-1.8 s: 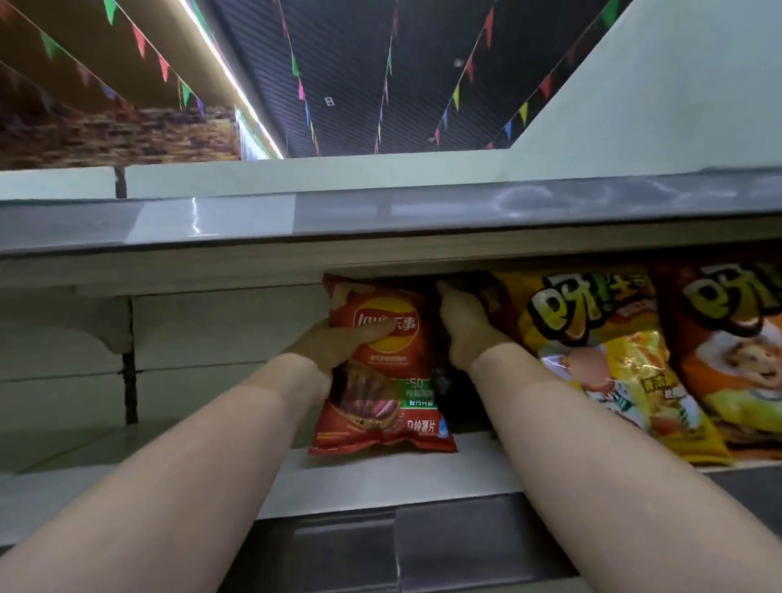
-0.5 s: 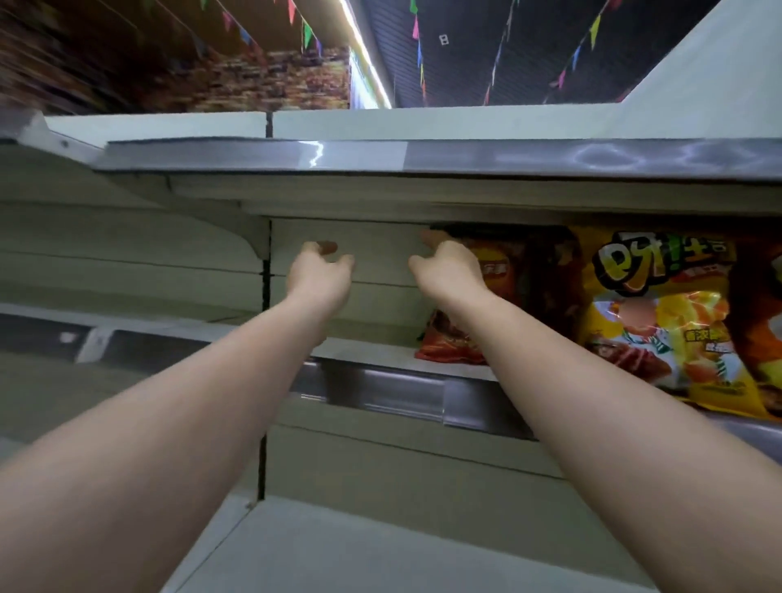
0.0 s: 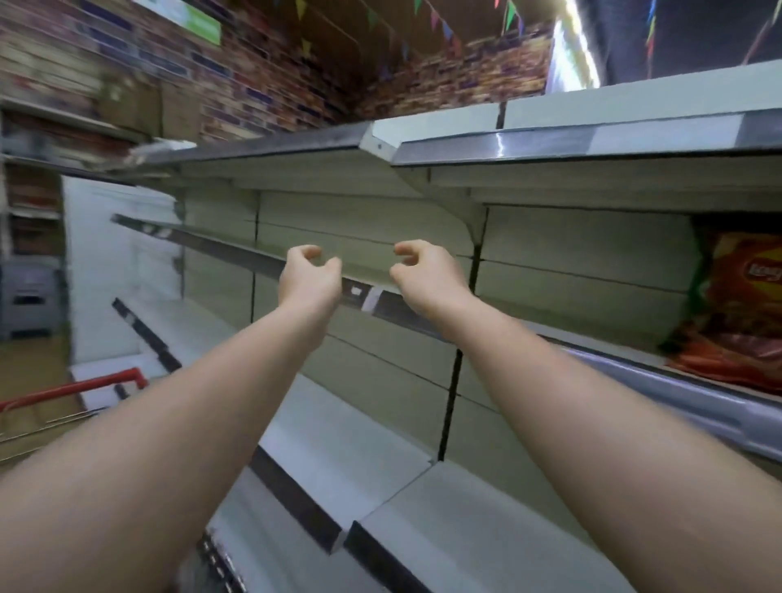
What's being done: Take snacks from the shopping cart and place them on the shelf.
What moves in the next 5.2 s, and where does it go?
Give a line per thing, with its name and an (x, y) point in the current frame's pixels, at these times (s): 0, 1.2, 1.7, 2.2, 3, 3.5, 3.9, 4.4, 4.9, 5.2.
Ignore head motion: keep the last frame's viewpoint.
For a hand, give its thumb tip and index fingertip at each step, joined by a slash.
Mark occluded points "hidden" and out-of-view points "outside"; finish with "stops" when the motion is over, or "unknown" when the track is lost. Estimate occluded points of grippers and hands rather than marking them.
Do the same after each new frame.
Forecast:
red tomato potato-stick bag: hidden outside outside outside outside outside (42, 523) (28, 418) (115, 359) (184, 333)
left hand: (329, 257)/(317, 247) outside outside outside outside (25, 588)/outside (29, 488)/(13, 507) (5, 387)/(13, 406) (87, 363)/(106, 276) (183, 346)/(198, 261)
right hand: (397, 264)/(393, 241) (72, 540)/(80, 528) outside outside outside (54, 587)/(58, 590) (58, 484)/(34, 502) (6, 438)/(38, 418) (109, 374)/(124, 321) (180, 338)/(181, 280)

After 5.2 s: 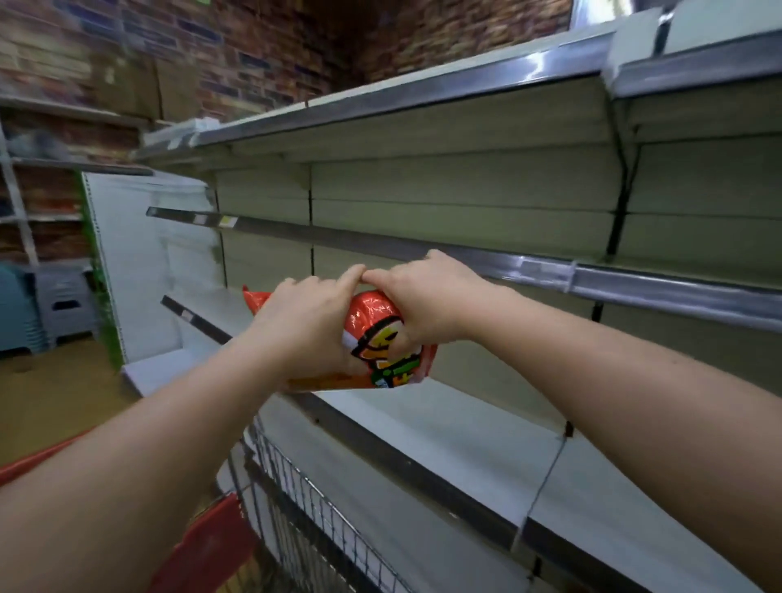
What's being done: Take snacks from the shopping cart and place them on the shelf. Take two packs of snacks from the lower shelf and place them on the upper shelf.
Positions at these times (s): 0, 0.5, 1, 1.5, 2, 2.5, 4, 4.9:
red tomato potato-stick bag: (367, 340) (531, 270) (733, 271) outside outside outside outside outside
left hand: (379, 357)/(371, 251) (585, 262)/(512, 252) (761, 215)/(666, 225) outside outside outside outside outside
right hand: (379, 349)/(357, 277) (595, 230)/(610, 214) outside outside outside outside outside outside

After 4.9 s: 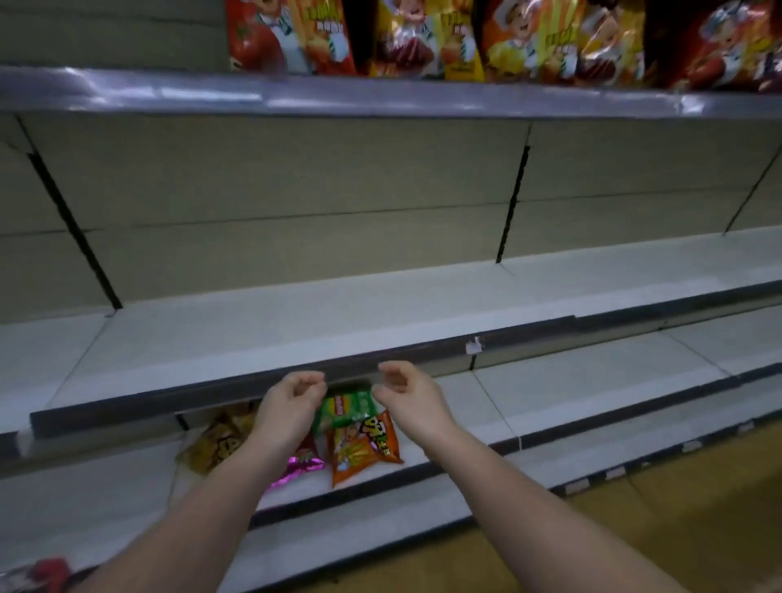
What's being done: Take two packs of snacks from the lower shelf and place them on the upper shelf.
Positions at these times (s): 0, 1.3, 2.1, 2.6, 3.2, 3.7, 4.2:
pink Copico chip bag: (299, 462) (299, 462) (299, 462) (292, 435) (303, 455) (291, 439) (306, 452)
left hand: (323, 379)/(328, 374) (368, 470)/(357, 424) (339, 470)/(348, 443) (298, 455)/(293, 437) (293, 435)/(292, 453) (269, 428)/(275, 410) (315, 425)/(306, 399)
right hand: (371, 384)/(376, 361) (365, 469)/(374, 460) (352, 457)/(364, 463) (350, 456)/(361, 455) (346, 457)/(360, 449) (355, 454)/(368, 446) (348, 458)/(361, 448)

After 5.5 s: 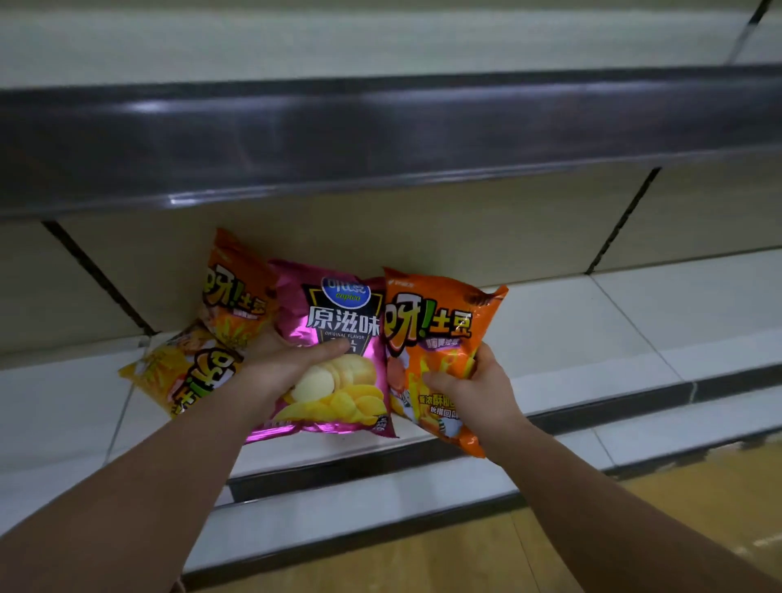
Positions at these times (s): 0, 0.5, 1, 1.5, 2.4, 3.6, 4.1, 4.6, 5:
orange potato-stick bag: (436, 355) (636, 395) hidden hidden hidden hidden hidden hidden hidden
pink Copico chip bag: (330, 352) (463, 388) outside hidden hidden hidden hidden hidden hidden
left hand: (352, 346)/(320, 325) (509, 406)/(429, 346) outside unknown
right hand: (420, 373)/(445, 340) (616, 438)/(652, 375) unknown

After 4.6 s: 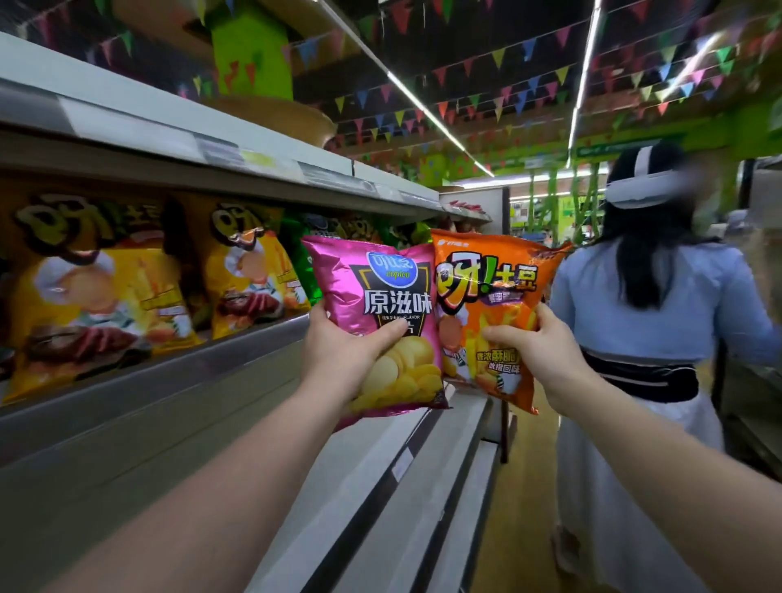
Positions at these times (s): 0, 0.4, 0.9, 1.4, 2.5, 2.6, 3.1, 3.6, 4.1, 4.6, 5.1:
orange potato-stick bag: (491, 315) (501, 262) (467, 249) (441, 249) (414, 246) (410, 247) stops
pink Copico chip bag: (379, 328) (423, 276) (398, 255) (373, 255) (376, 253) (377, 253) (368, 251) (380, 250) (372, 250) (394, 247) (394, 248)
left hand: (411, 320)/(351, 298) (454, 266)/(391, 259) (415, 235)/(372, 242) (382, 229)/(343, 240) (400, 261)/(375, 246) (406, 269)/(374, 244) (395, 266)/(370, 240) (405, 262)/(377, 238) (397, 259)/(372, 235) (417, 258)/(388, 228) (416, 263)/(377, 232)
right hand: (479, 325)/(498, 302) (485, 272)/(494, 258) (457, 249)/(459, 242) (436, 257)/(430, 248) (408, 236)/(401, 238) (404, 238)/(395, 239) (394, 242)/(390, 240) (395, 239)/(392, 230) (391, 238)/(388, 239) (405, 242)/(400, 232) (401, 252)/(395, 237)

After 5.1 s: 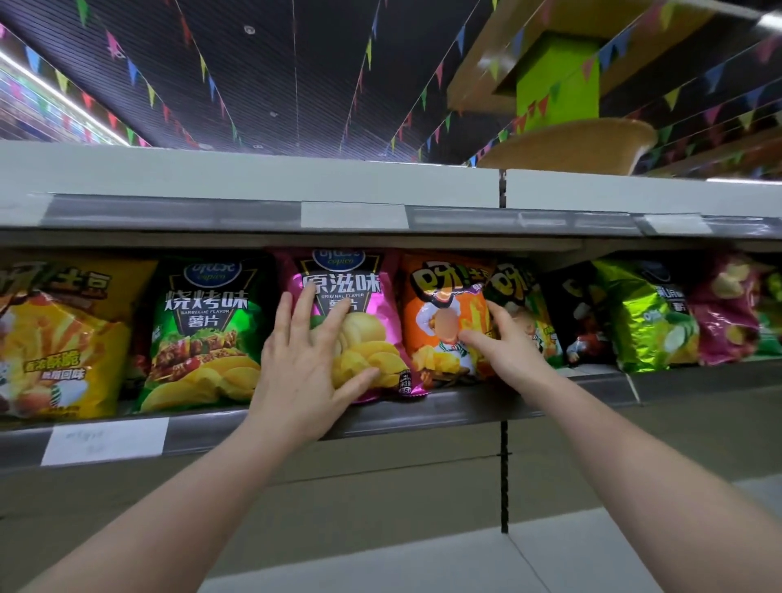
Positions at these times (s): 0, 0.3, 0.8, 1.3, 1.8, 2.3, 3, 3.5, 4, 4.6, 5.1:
left hand: (377, 366)/(343, 290) (340, 366)/(322, 306) (300, 374)/(302, 326) (302, 370)/(302, 301) (329, 350)/(315, 294) (346, 319)/(330, 265) (357, 314)/(336, 259) (378, 347)/(357, 317) (389, 377)/(359, 334) (10, 498)/(13, 444) unknown
right hand: (453, 327)/(474, 295) (437, 323)/(467, 286) (369, 378)/(357, 309) (366, 378)/(355, 316) (363, 337)/(371, 284) (349, 313)/(356, 259) (361, 317)/(368, 256) (425, 348)/(425, 295) (421, 371)/(413, 323) (67, 469)/(73, 401) unknown

